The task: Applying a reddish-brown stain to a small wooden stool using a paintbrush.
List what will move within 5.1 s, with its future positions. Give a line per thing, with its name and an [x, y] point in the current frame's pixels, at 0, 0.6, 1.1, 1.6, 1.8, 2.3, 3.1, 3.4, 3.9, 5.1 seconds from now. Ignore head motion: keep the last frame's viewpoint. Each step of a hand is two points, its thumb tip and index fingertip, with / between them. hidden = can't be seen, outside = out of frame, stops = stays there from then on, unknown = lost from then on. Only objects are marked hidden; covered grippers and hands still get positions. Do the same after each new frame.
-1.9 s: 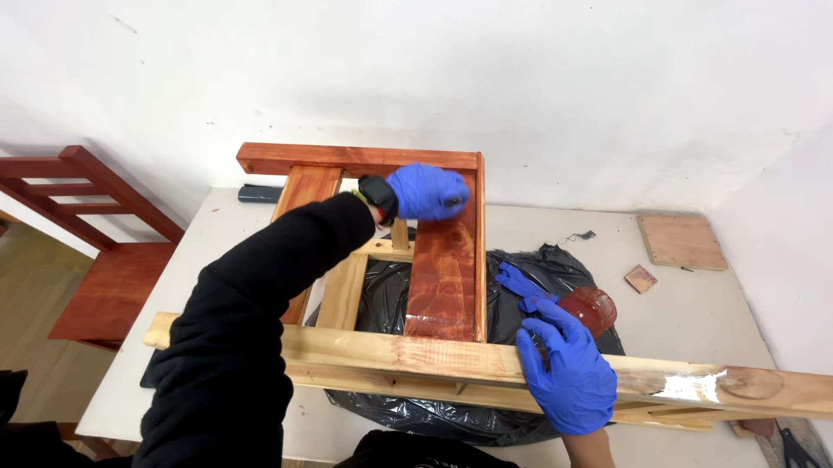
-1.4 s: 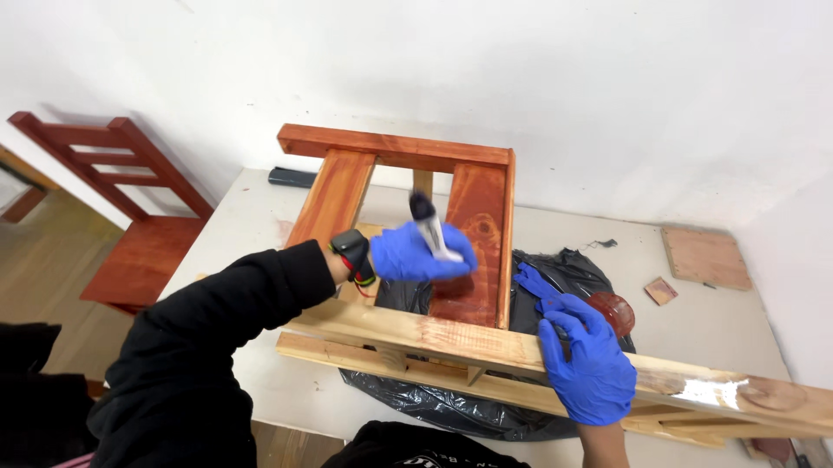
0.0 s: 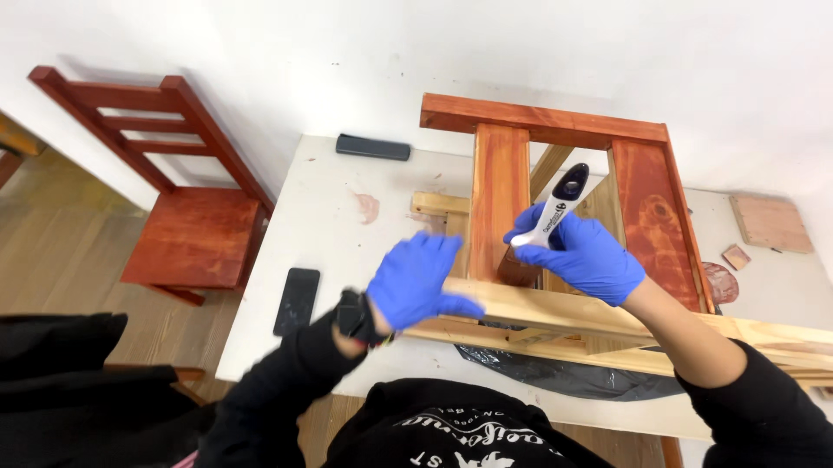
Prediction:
paintbrush with white and black handle: [543, 227] [507, 115] [494, 172] [498, 132] [491, 156] [496, 139] [531, 223] [549, 231] [554, 108] [502, 153]
left hand: [487, 316]/[460, 255] [469, 319]/[437, 291] [469, 317]/[441, 281] stops
right hand: [515, 252]/[521, 228] [490, 129]/[494, 121] [468, 191]/[466, 188] [474, 137]/[479, 135] [474, 158]/[480, 159] [478, 142]/[488, 139] [514, 227]/[513, 227] [530, 236]/[531, 233] [527, 117]/[534, 117] [486, 159]/[486, 153]

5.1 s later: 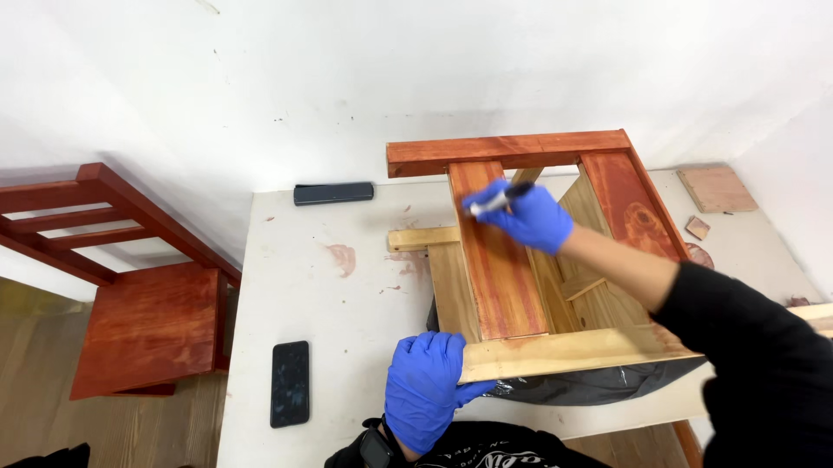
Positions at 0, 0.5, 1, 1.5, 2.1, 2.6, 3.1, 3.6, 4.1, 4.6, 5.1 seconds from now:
paintbrush with white and black handle: [492, 204] [509, 224] [469, 103] [532, 129] [421, 128] [421, 131] [467, 97] [648, 88] [489, 90] [566, 174] [554, 139]
right hand: [478, 213]/[474, 205] [489, 239]/[488, 238] [451, 107]/[458, 101] [510, 132]/[513, 132] [404, 130]/[409, 124] [398, 146]/[398, 141] [447, 103]/[456, 98] [620, 96]/[631, 99] [472, 98]/[480, 96] [552, 164]/[548, 153] [528, 142]/[537, 139]

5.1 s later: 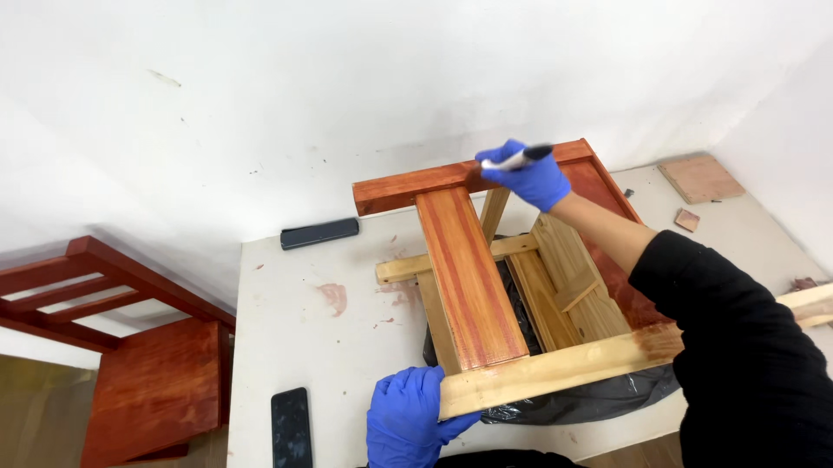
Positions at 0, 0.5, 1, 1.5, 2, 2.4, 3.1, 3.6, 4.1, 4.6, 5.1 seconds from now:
paintbrush with white and black handle: [508, 162] [597, 115] [526, 189] [513, 194] [547, 170] [505, 176] [511, 157] [537, 187] [533, 196] [599, 172] [515, 220]
right hand: [483, 168]/[492, 164] [573, 120]/[577, 122] [524, 199]/[518, 189] [518, 212]/[522, 206] [539, 180]/[543, 172] [509, 185]/[510, 173] [511, 162]/[515, 157] [538, 194]/[542, 192] [535, 199]/[538, 198] [570, 173]/[581, 169] [496, 215]/[519, 230]

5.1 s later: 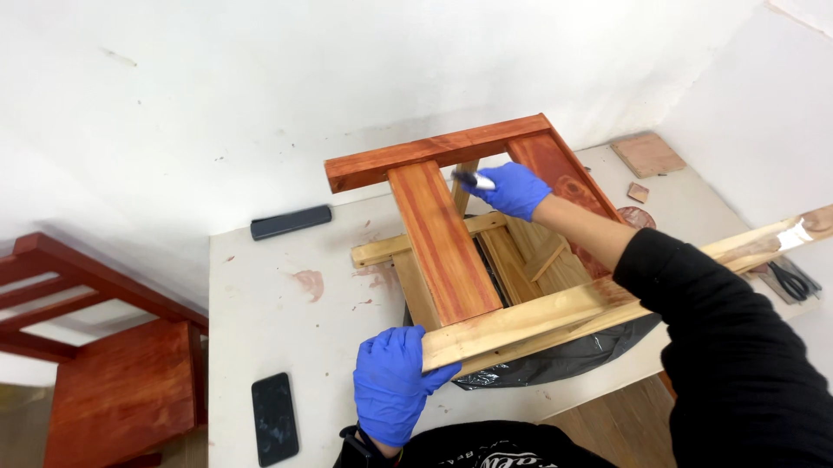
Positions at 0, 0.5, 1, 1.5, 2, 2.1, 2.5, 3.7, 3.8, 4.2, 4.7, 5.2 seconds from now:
paintbrush with white and black handle: [484, 183] [531, 164] [496, 189] [488, 191] [500, 191] [508, 191] [527, 201] [545, 198] [534, 206] [525, 227] [518, 244] [562, 183]
left hand: [459, 360]/[420, 347] [460, 361]/[421, 347] [459, 360]/[421, 349] [459, 360]/[421, 347] [461, 361]/[422, 347] [460, 361]/[423, 345] [459, 360]/[424, 341] [488, 367]/[441, 314] [487, 357]/[440, 313] [470, 348]/[439, 320] [478, 340]/[443, 319] [478, 348]/[441, 323]
right hand: [466, 179]/[489, 194] [503, 153]/[525, 179] [475, 184]/[491, 199] [469, 188]/[486, 200] [479, 194]/[502, 210] [484, 193]/[509, 211] [501, 202]/[525, 225] [516, 202]/[542, 221] [512, 209]/[539, 225] [505, 233]/[523, 241] [508, 250]/[522, 253] [535, 188]/[559, 211]

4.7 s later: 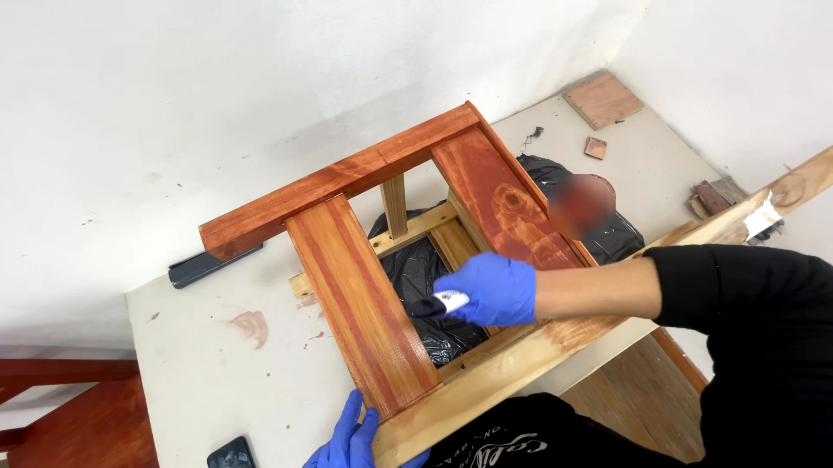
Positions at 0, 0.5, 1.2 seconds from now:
paintbrush with white and black handle: [452, 300] [487, 235] [647, 243]
right hand: [440, 313]/[458, 308] [453, 251]/[488, 268] [588, 264]/[586, 246]

